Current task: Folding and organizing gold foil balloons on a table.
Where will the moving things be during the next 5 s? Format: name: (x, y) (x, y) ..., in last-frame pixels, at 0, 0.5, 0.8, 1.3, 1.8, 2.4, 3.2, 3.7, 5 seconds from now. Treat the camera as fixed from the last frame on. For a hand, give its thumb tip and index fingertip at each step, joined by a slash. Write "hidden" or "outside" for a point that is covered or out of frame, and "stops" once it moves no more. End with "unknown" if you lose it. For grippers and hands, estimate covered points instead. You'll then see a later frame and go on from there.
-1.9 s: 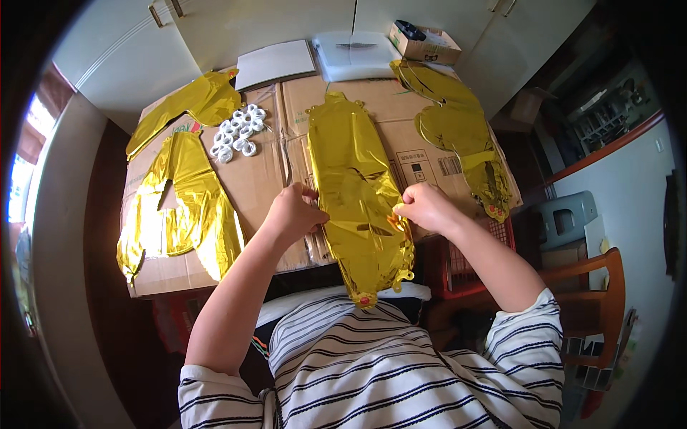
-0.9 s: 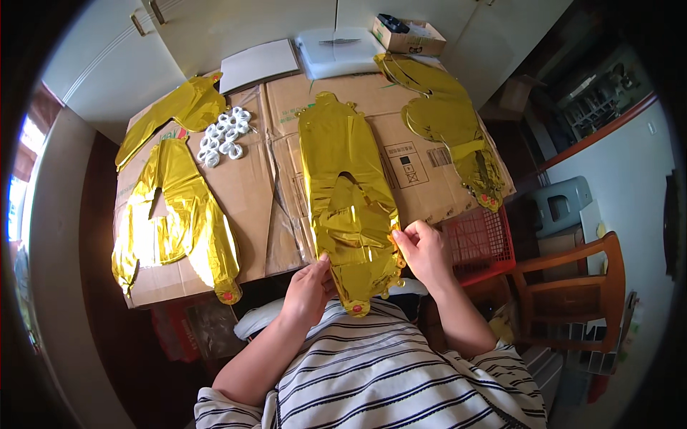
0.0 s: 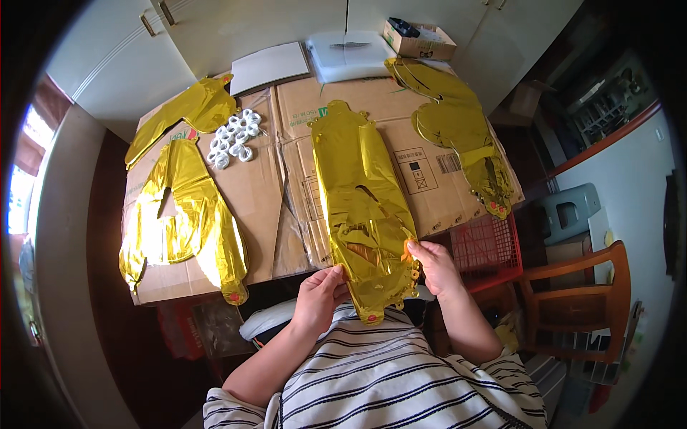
left hand: (336, 267)/(350, 268) (337, 267)/(347, 271) (332, 267)/(340, 271) (333, 269)/(341, 271) (332, 269)/(339, 273) (340, 272)/(338, 275) (328, 293)/(322, 297) (330, 233)/(329, 221) (326, 260)/(307, 230)

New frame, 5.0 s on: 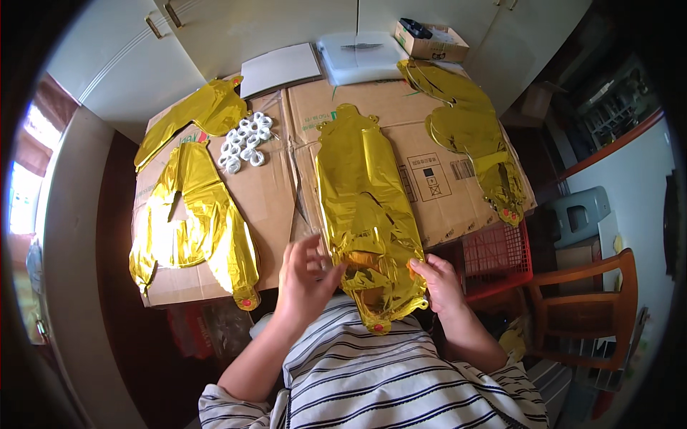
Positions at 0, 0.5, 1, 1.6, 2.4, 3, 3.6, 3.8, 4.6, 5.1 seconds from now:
left hand: (339, 267)/(319, 237) (347, 272)/(349, 280) (344, 273)/(352, 276) (346, 275)/(359, 277) (351, 274)/(363, 273) (353, 272)/(361, 275) (356, 269)/(363, 275) (356, 270)/(363, 274) (357, 272)/(365, 273) (357, 282)/(366, 286)
right hand: (413, 261)/(409, 261) (417, 267)/(415, 268) (416, 268)/(413, 266) (413, 269)/(411, 268) (408, 269)/(403, 265) (425, 247)/(433, 235) (355, 265)/(339, 250) (358, 265)/(343, 250) (359, 270)/(343, 256) (355, 271)/(341, 256)

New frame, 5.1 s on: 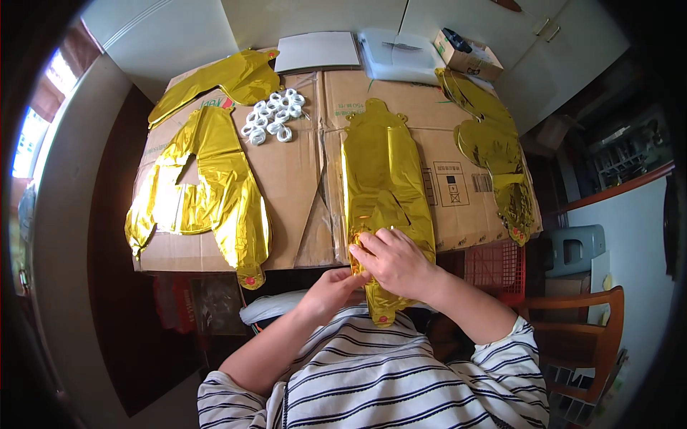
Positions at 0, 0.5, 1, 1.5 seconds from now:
left hand: (366, 276)/(373, 281) (343, 248)/(352, 234) (334, 177)/(341, 159) (372, 187)/(380, 163)

